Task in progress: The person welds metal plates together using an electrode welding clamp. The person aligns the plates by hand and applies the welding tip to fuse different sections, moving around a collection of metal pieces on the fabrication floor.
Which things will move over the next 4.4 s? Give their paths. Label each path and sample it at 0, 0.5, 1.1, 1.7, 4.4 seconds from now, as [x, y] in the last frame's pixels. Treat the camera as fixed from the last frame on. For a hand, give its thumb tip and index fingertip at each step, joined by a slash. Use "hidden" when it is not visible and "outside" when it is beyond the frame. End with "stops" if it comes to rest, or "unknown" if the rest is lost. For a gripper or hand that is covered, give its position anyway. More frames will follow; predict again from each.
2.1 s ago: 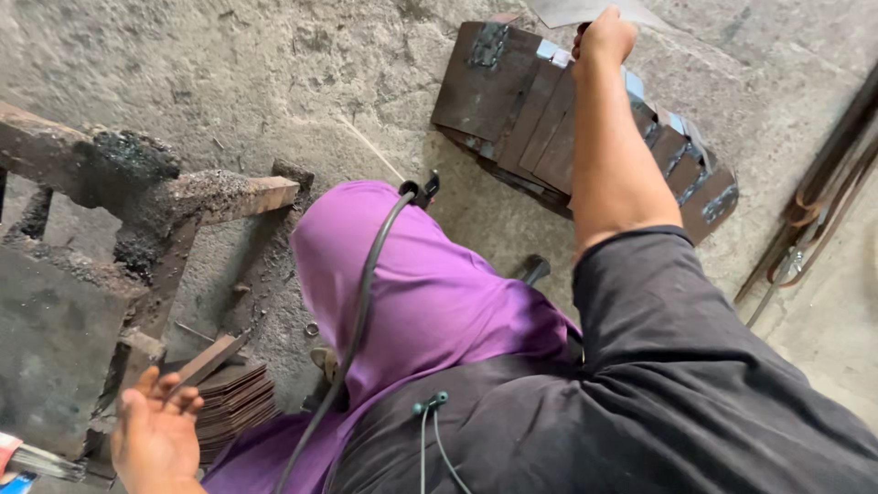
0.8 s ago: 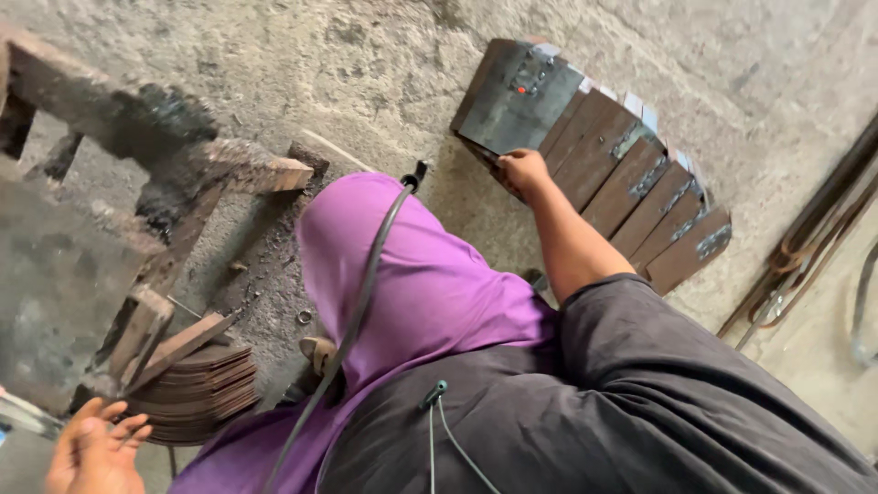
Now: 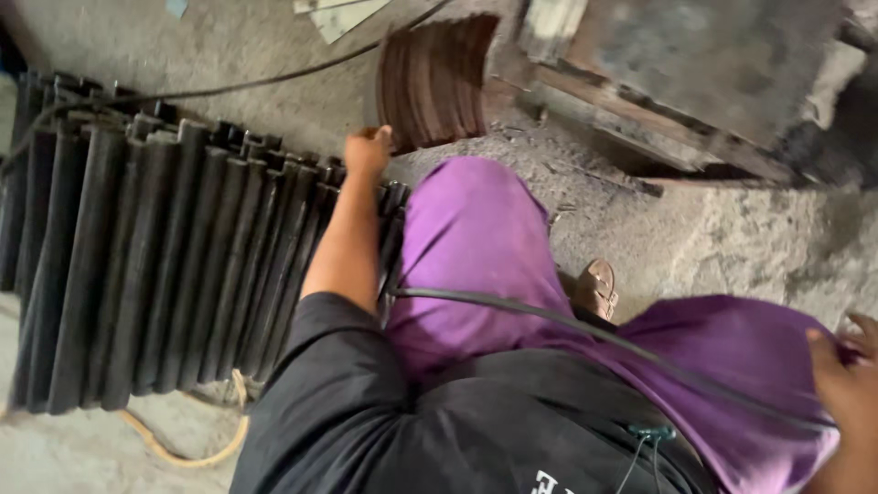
curved blue-grey steel plate: [375, 89] [384, 93] [369, 79] [302, 32] [633, 70]
left hand: [395, 111]/[391, 121] [406, 130]/[392, 133] [363, 90]/[359, 87] [262, 94]/[272, 118] [649, 96]/[687, 69]
right hand: [810, 327]/[848, 318] [841, 335]/outside [872, 366]/outside [739, 276]/[771, 246] unknown

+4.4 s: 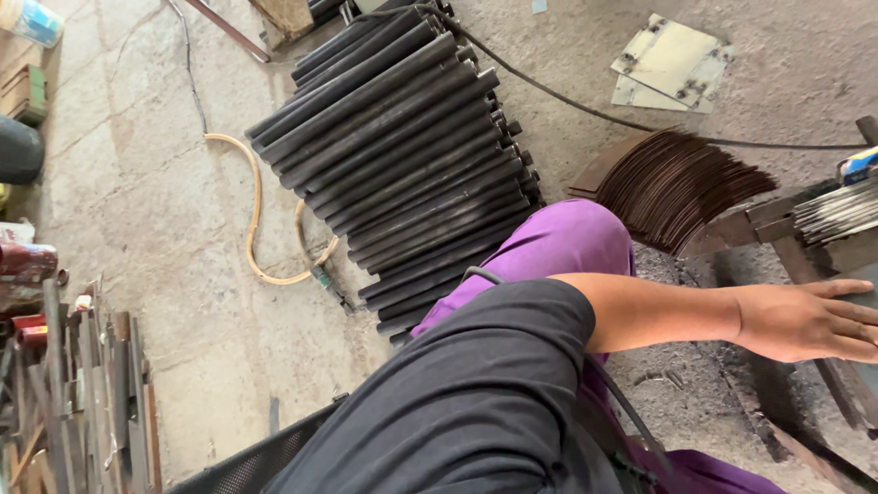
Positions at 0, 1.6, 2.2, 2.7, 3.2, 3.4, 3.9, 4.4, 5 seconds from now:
curved blue-grey steel plate: [859, 322] outside stops
bent metal strip bracket: hidden [851, 360] [851, 284] [871, 306] outside outside outside outside [840, 359]
left hand: [852, 358]/outside [873, 389]/outside [798, 319]/[839, 294] [836, 339]/outside [841, 356]/outside [847, 375]/outside [859, 390]/outside [857, 403]/outside [772, 354]/[789, 350]

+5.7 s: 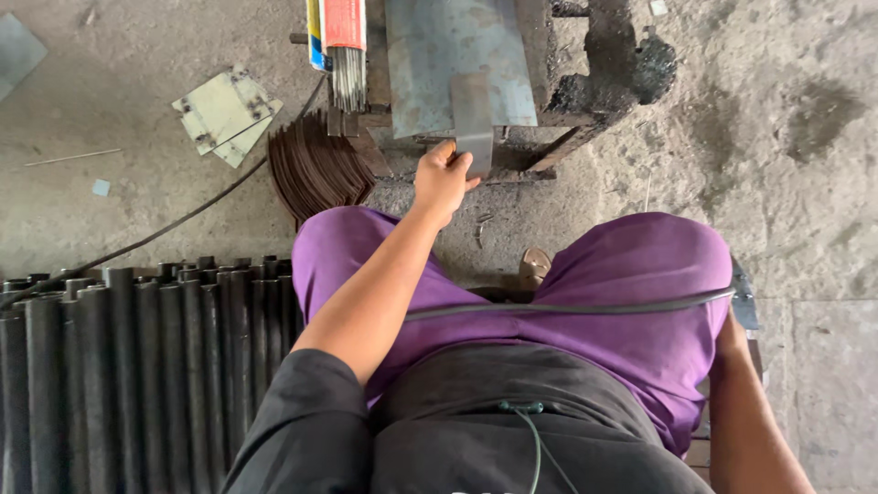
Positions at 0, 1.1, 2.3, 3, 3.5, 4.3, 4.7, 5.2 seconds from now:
red and black electrode holder with rod and cable: [735, 291] [833, 199] [678, 155] [674, 160] [682, 155] [646, 168] [607, 180] [613, 167]
right hand: [730, 275]/[696, 269] [839, 185]/[805, 188] [605, 195]/[635, 179] [607, 196]/[632, 182] [610, 189]/[642, 172] [581, 198]/[640, 167] [560, 204]/[615, 168] [562, 203]/[623, 164]

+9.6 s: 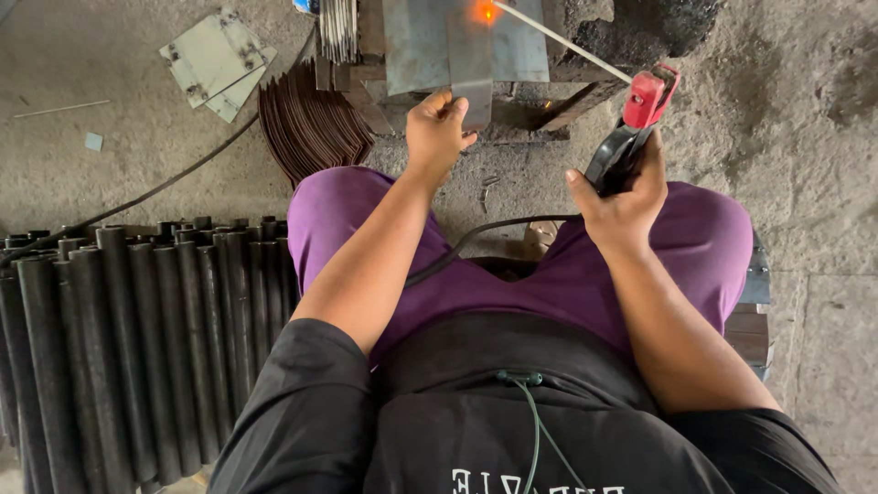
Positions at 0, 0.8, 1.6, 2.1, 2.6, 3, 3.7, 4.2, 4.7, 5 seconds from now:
bent metal strip bracket: [471, 69] [470, 70] [471, 73] [470, 75] [471, 75] [471, 72] [471, 71] [476, 66] [496, 60] [512, 64]
red and black electrode holder with rod and cable: [635, 129] [626, 125] [629, 126] [631, 126] [633, 123] [632, 123] [633, 124] [663, 119] [455, 239] [453, 222]
left hand: [463, 102]/[465, 92] [462, 103]/[459, 94] [463, 102]/[463, 102] [462, 100]/[470, 99] [461, 102]/[457, 95] [463, 100]/[463, 107] [464, 100]/[468, 99] [468, 101]/[470, 103] [483, 112]/[491, 120] [495, 108]/[503, 121]
right hand: [572, 173]/[637, 119] [568, 174]/[611, 134] [571, 175]/[618, 128] [570, 174]/[623, 122] [572, 174]/[617, 127] [571, 169]/[615, 132] [575, 175]/[628, 120] [607, 171]/[644, 125] [489, 266]/[483, 238] [487, 259]/[478, 224]

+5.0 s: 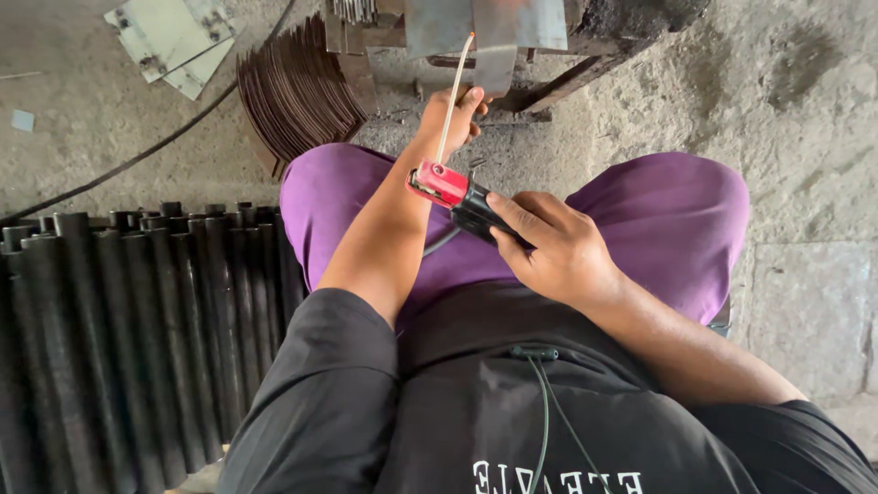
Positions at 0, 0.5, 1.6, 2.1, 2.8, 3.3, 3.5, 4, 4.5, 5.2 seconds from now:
red and black electrode holder with rod and cable: [464, 196] [457, 187] [457, 180] [457, 181] [459, 179] [460, 177] [463, 176] [470, 177] [456, 109] [453, 101]
left hand: [479, 89]/[486, 103] [487, 87]/[496, 102] [492, 89]/[503, 90] [494, 82]/[504, 96] [493, 85]/[504, 82] [495, 82]/[501, 98] [496, 81]/[503, 94] [501, 140]/[496, 137] [509, 163]/[518, 149] [517, 154]/[527, 143]
right hand: [497, 233]/[492, 196] [491, 226]/[484, 189] [491, 224]/[483, 186] [490, 222]/[482, 185] [489, 223]/[484, 184] [490, 224]/[486, 181] [491, 221]/[487, 177] [500, 210]/[501, 178] [479, 152]/[485, 110] [478, 147]/[484, 105]

